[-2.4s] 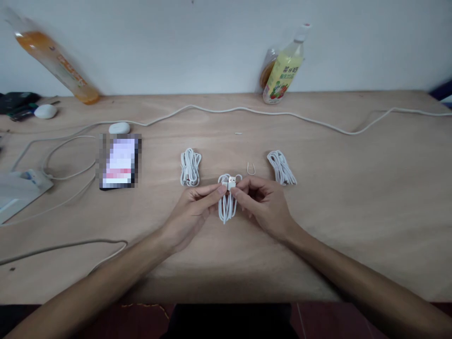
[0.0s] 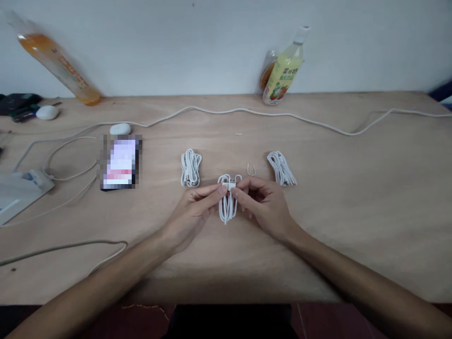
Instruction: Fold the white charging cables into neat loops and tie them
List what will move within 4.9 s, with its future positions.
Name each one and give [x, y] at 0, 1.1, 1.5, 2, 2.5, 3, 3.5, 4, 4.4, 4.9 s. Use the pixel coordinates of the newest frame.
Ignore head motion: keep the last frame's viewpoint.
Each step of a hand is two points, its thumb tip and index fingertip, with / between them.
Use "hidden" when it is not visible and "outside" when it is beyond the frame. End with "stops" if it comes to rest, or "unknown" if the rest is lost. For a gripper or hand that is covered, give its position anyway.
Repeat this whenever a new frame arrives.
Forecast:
right hand: [228, 188]/[236, 201] [230, 189]/[237, 203] [229, 188]/[237, 202] [228, 188]/[237, 201] [228, 188]/[236, 202] [227, 188]/[237, 202] [227, 189]/[237, 202] [227, 190]/[232, 202] [227, 192]/[233, 206] [233, 187]/[239, 191]

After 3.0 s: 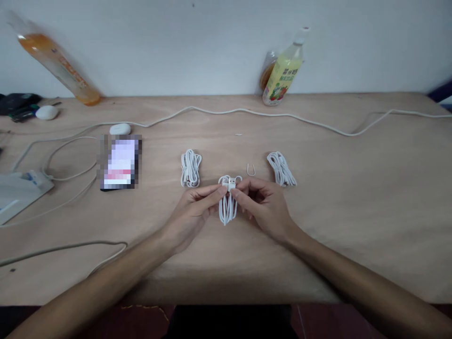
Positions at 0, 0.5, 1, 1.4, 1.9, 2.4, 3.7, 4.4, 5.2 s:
white USB charging cable: [228, 199] [228, 199] [227, 199] [226, 199] [225, 197] [223, 193] [227, 190] [229, 193] [228, 189]
left hand: [233, 187]/[241, 192] [232, 187]/[241, 190] [235, 190]/[240, 187] [235, 188]/[239, 188] [229, 185]/[236, 183] [229, 182]/[234, 177] [228, 190]/[225, 163] [232, 188]/[240, 182] [222, 184]/[231, 174]
right hand: [227, 189]/[237, 203] [227, 190]/[237, 203] [227, 190]/[232, 203] [227, 192]/[233, 207] [233, 187]/[239, 192] [223, 199]/[227, 175] [233, 185]/[227, 181] [233, 185]/[225, 183] [239, 179]/[235, 180]

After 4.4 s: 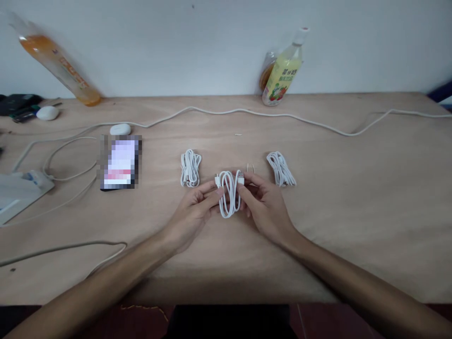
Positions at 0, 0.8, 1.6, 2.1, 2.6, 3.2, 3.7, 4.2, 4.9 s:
left hand: [231, 187]/[239, 182] [222, 184]/[230, 173] [236, 195]/[249, 180] [234, 190]/[244, 179] [226, 194]/[242, 180] [221, 190]/[236, 170] [230, 191]/[238, 178] [223, 197]/[238, 172] [231, 199]/[242, 187]
right hand: [233, 184]/[225, 182] [239, 178]/[235, 180] [230, 185]/[232, 199] [233, 182]/[232, 194] [243, 174]/[241, 188] [232, 178]/[239, 185] [242, 176]/[232, 176] [241, 180]/[234, 179] [228, 194]/[228, 195]

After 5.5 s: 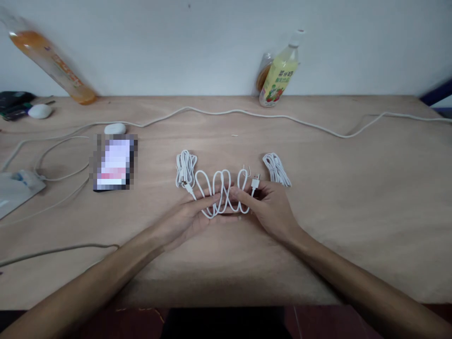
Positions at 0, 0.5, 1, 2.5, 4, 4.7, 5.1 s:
left hand: [228, 194]/[237, 187] [221, 189]/[233, 182] [224, 191]/[235, 178] [229, 201]/[240, 188] [223, 194]/[234, 180] stops
right hand: [228, 189]/[235, 204] [227, 187]/[231, 192] [226, 191]/[231, 199] [224, 194]/[229, 203] [229, 188]/[241, 204] [228, 188]/[230, 197] [229, 191]/[224, 195]

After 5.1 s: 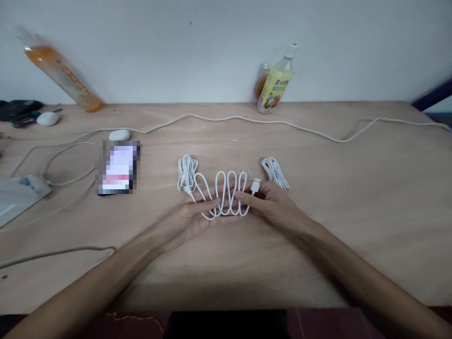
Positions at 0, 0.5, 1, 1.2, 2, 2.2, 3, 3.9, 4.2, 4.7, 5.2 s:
left hand: [226, 201]/[236, 186] [224, 198]/[234, 179] [224, 200]/[235, 186] [224, 200]/[235, 183] [224, 198]/[235, 174] [223, 198]/[235, 176] [224, 200]/[235, 177] [230, 199]/[241, 185] [219, 183]/[242, 190] [220, 185]/[246, 186] [226, 191]/[242, 183]
right hand: [229, 194]/[225, 198] [229, 189]/[228, 200] [228, 192]/[225, 196] [229, 193]/[224, 195] [235, 192]/[225, 198] [233, 193]/[222, 197] [230, 195]/[223, 196] [229, 189]/[242, 209] [230, 187]/[241, 207] [231, 189]/[239, 208] [230, 192]/[238, 210]

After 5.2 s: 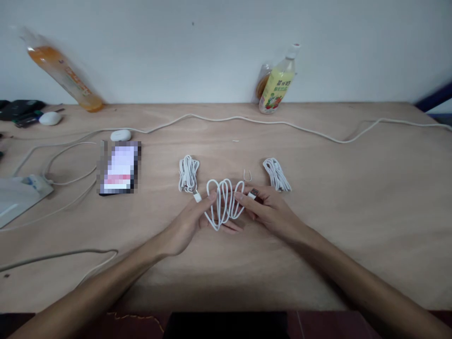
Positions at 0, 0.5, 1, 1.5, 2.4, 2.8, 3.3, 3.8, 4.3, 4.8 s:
white USB charging cable: [224, 202] [224, 202] [224, 206] [223, 213] [224, 240] [227, 234] [238, 220] [235, 218] [237, 222] [237, 214]
left hand: [227, 191]/[243, 184] [224, 190]/[242, 186] [220, 189]/[243, 208] [245, 211]/[229, 228] [233, 204]/[216, 256] [239, 200]/[228, 236] [233, 222]/[236, 226] [228, 212]/[232, 228] [232, 215]/[230, 231] [231, 213]/[234, 221]
right hand: [231, 192]/[239, 211] [230, 193]/[237, 211] [222, 208]/[225, 214] [215, 236]/[215, 206] [216, 253]/[218, 234] [223, 222]/[224, 233] [236, 203]/[250, 229] [232, 204]/[240, 227] [237, 204]/[250, 231] [233, 199]/[233, 214]

